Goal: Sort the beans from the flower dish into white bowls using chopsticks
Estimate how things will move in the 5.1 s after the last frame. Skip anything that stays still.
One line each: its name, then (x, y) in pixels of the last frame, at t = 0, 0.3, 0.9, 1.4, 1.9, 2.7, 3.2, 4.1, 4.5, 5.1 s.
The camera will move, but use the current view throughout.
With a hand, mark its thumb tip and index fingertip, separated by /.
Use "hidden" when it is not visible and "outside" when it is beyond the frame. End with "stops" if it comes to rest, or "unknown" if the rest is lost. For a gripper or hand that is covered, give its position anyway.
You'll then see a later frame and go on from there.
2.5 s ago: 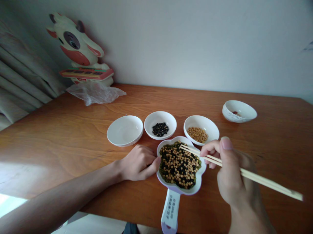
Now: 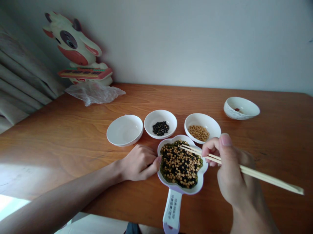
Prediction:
pair of wooden chopsticks: (242, 169) (240, 167) (243, 168) (240, 167) (247, 168) (263, 161) (258, 167) (237, 166) (238, 169) (247, 169)
right hand: (222, 139)/(206, 160) (219, 139)/(204, 159) (229, 139)/(206, 160) (225, 138)/(204, 159) (232, 138)/(207, 159) (305, 140)/(235, 149) (301, 142)/(228, 158) (220, 136)/(205, 158) (218, 139)/(207, 159) (229, 138)/(208, 159)

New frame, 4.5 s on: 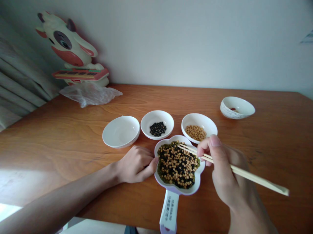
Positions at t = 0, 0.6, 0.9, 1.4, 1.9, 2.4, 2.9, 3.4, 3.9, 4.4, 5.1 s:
pair of wooden chopsticks: (233, 169) (241, 169) (250, 162) (255, 159) (244, 174) (229, 172) (221, 170) (222, 172) (217, 170) (215, 169) (214, 169)
right hand: (214, 139)/(203, 159) (224, 138)/(204, 159) (306, 144)/(231, 153) (303, 140)/(235, 147) (245, 142)/(209, 165) (207, 144)/(195, 170) (198, 141)/(189, 168) (202, 143)/(190, 168) (199, 142)/(187, 167) (197, 140)/(186, 167) (197, 139)/(182, 164)

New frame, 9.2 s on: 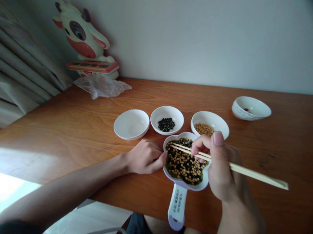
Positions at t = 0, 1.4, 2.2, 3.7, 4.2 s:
pair of wooden chopsticks: (231, 166) (230, 165) (233, 167) (285, 177) (274, 169)
right hand: (215, 136)/(196, 159) (215, 137)/(196, 159) (220, 137)/(197, 159) outside/(251, 161) outside/(251, 166)

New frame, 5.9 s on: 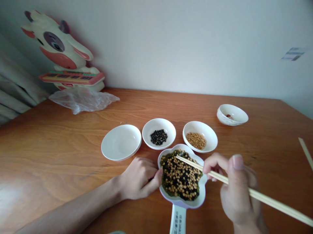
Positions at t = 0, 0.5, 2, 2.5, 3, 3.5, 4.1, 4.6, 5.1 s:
pair of wooden chopsticks: (249, 192) (251, 190) (247, 187) (253, 186) (259, 185) (254, 198) (241, 192) (247, 192) (241, 189)
right hand: (236, 159)/(208, 181) (262, 170)/(222, 187) (242, 162)/(214, 182) unknown

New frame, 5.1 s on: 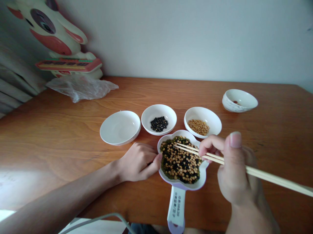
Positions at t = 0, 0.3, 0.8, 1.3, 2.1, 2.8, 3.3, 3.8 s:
pair of wooden chopsticks: (247, 170) (246, 169) (250, 171) (247, 168) (247, 167) (260, 153) (239, 182) (266, 156)
right hand: (233, 137)/(203, 160) (232, 136)/(203, 160) (237, 137)/(205, 160) (234, 135)/(205, 159) (268, 140)/(211, 157) outside/(258, 147) (262, 162)/(210, 175) (251, 115)/(205, 153)

